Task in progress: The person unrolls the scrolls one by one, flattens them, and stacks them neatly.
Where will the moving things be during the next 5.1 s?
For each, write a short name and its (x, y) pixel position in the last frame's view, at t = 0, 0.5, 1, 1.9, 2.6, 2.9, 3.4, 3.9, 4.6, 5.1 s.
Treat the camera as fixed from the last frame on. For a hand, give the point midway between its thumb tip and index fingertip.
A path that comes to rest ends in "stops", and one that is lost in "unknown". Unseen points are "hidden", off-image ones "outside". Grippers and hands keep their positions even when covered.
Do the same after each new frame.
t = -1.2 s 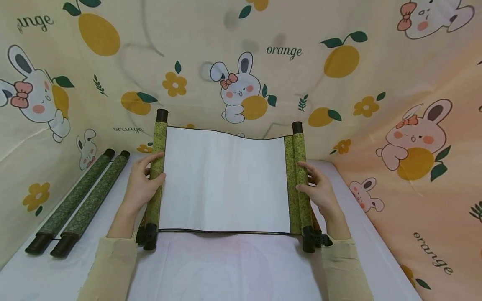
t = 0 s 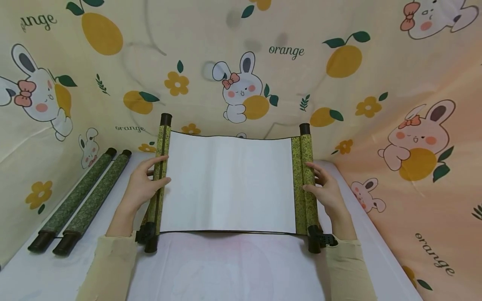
yellow-green patterned scroll: (230, 184) (229, 185) (230, 190) (221, 187) (220, 192) stops
left hand: (173, 167) (166, 166) (159, 167) (152, 166) (158, 173) (160, 175) (162, 173) (158, 176) (148, 182) (109, 181)
right hand: (310, 174) (310, 174) (315, 174) (301, 175) (294, 179) (293, 181) (291, 180) (292, 182) (276, 178) (211, 182)

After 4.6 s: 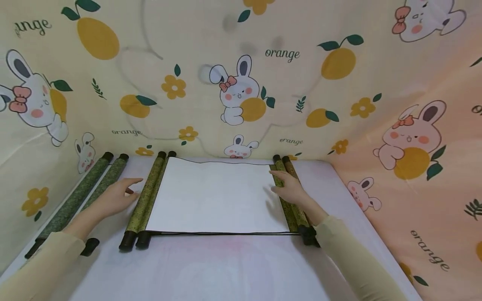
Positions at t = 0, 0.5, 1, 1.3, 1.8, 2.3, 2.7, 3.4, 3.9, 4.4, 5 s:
dark green patterned scroll: (83, 201) (83, 201) (88, 200) (91, 200) (94, 201) (97, 208) (96, 211) (117, 186) (175, 162) (232, 168) (235, 170)
left hand: (146, 186) (107, 185) (93, 195) (90, 198) (95, 200) (100, 205) (96, 206) (118, 188) (174, 177) (229, 182) (229, 183)
right hand: (274, 179) (210, 184) (152, 200) (132, 206) (107, 220) (105, 225) (105, 227) (135, 212) (188, 195) (241, 198) (251, 196)

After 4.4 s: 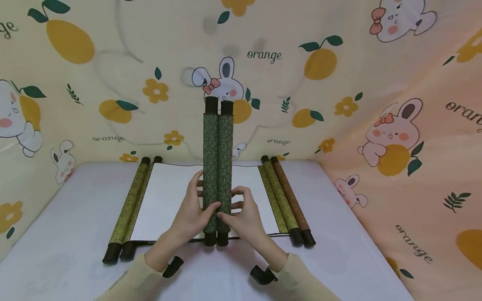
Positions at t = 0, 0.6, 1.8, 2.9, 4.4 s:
left hand: (216, 187) (216, 187) (213, 187) (215, 190) (204, 185)
right hand: (229, 202) (239, 199) (242, 190) (246, 190) (258, 183)

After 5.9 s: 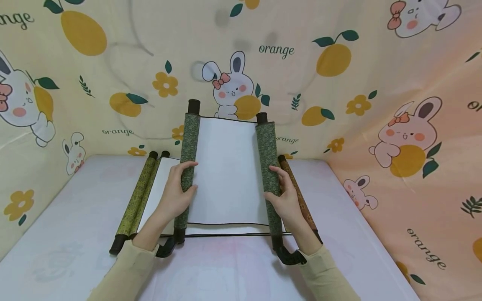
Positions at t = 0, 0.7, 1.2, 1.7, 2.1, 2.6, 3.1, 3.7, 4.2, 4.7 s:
dark green patterned scroll: (228, 171) (226, 171) (224, 175) (225, 178) (225, 182) (224, 176) stops
left hand: (201, 174) (192, 169) (186, 165) (182, 162) (185, 164) (180, 161) (168, 160) (170, 159) (168, 157) (162, 156)
right hand: (272, 180) (275, 176) (279, 174) (281, 172) (275, 176) (283, 173) (292, 169) (287, 171) (288, 171) (297, 167)

